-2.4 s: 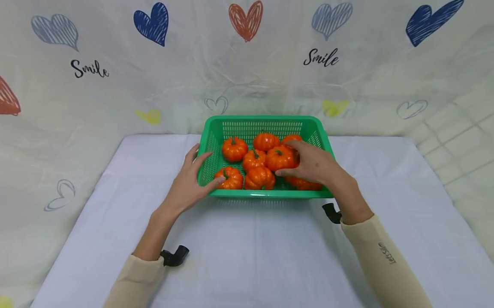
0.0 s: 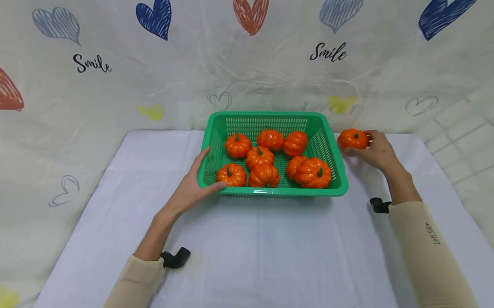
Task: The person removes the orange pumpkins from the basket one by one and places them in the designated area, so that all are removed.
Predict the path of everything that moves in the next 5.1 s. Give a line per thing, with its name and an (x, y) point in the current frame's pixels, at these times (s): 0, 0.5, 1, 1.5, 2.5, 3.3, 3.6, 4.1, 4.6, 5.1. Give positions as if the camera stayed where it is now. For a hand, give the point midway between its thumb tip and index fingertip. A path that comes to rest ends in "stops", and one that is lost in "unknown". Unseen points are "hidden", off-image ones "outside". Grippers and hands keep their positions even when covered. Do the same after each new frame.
small orange pumpkin: (314, 174) (314, 174) (314, 174) (314, 174) (314, 160) (371, 128) (381, 130) (380, 139) stops
right hand: (365, 140) (368, 130) (347, 140) (327, 166) (322, 155) (387, 119) (398, 120) (401, 130) (397, 133) (404, 122)

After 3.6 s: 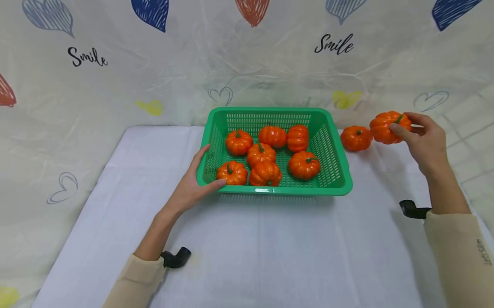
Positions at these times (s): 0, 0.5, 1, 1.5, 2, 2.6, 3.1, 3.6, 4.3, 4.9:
small orange pumpkin: (390, 127) (388, 137) stops
small orange pumpkin: (304, 165) (304, 165) (304, 165) (304, 165) (304, 165) (304, 165) (302, 163) (294, 161) (339, 121) (398, 112)
right hand: (407, 117) (410, 127) (405, 130) (412, 119) (362, 124) (318, 149) (306, 159) (300, 159) (349, 119) (412, 108)

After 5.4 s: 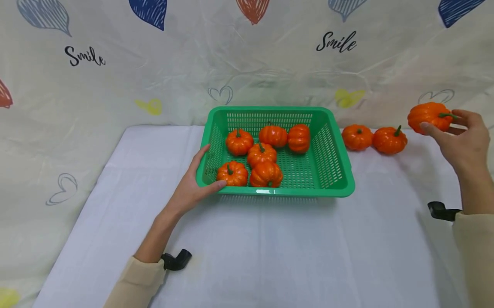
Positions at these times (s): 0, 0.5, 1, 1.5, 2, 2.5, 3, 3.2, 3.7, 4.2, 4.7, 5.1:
small orange pumpkin: (430, 118) (428, 138) (422, 137) stops
small orange pumpkin: (266, 175) (266, 175) (266, 175) (266, 175) (266, 175) (266, 175) (266, 175) (265, 174) (266, 173) (274, 157) (295, 142) (328, 129)
right hand: (452, 114) (448, 136) (454, 120) (382, 109) (322, 139) (294, 155) (278, 164) (274, 168) (273, 167) (285, 155) (308, 140) (341, 129)

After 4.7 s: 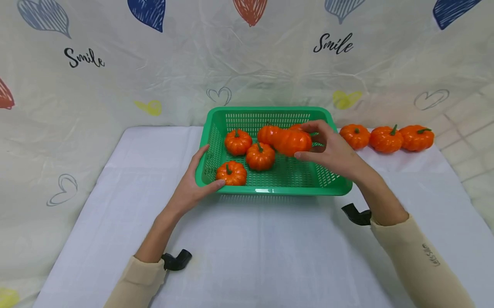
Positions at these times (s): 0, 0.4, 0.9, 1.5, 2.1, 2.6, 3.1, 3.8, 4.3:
small orange pumpkin: (293, 142) (325, 129) (371, 133) (370, 148) (368, 156) (368, 157) (364, 160) stops
right hand: (306, 140) (338, 130) (383, 134) (384, 145) (384, 146) (377, 156) (376, 158) (381, 157) (379, 133)

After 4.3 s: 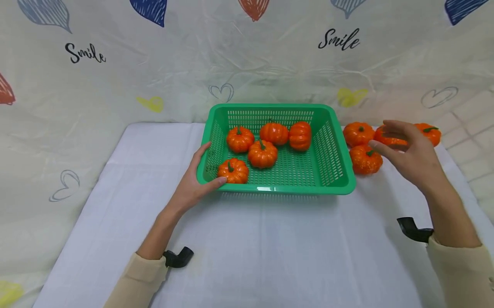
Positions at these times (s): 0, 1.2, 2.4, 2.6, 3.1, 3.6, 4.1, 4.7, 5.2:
small orange pumpkin: (262, 155) (262, 155) (262, 155) (262, 155) (263, 165) (265, 169) (277, 150) (330, 130) (391, 129)
small orange pumpkin: (274, 133) (274, 133) (274, 133) (274, 133) (272, 137) (267, 142) stops
right hand: (384, 132) (313, 142) (271, 157) (269, 157) (271, 168) (272, 167) (287, 146) (343, 125) (406, 125)

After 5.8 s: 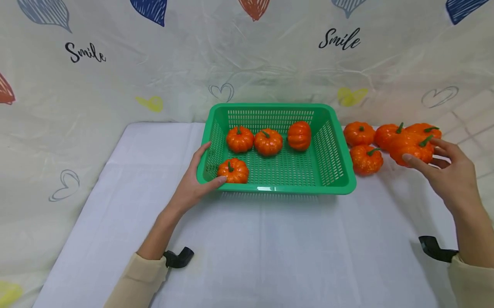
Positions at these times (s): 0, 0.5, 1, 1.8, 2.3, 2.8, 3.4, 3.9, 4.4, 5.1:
small orange pumpkin: (411, 150) (406, 157) (400, 160) stops
small orange pumpkin: (233, 171) (233, 171) (233, 171) (233, 171) (233, 171) (233, 171) (233, 171) (233, 172) (236, 169) (273, 139)
right hand: (430, 145) (427, 155) (421, 157) (376, 134) (312, 149) (278, 159) (250, 165) (242, 170) (245, 169) (286, 136)

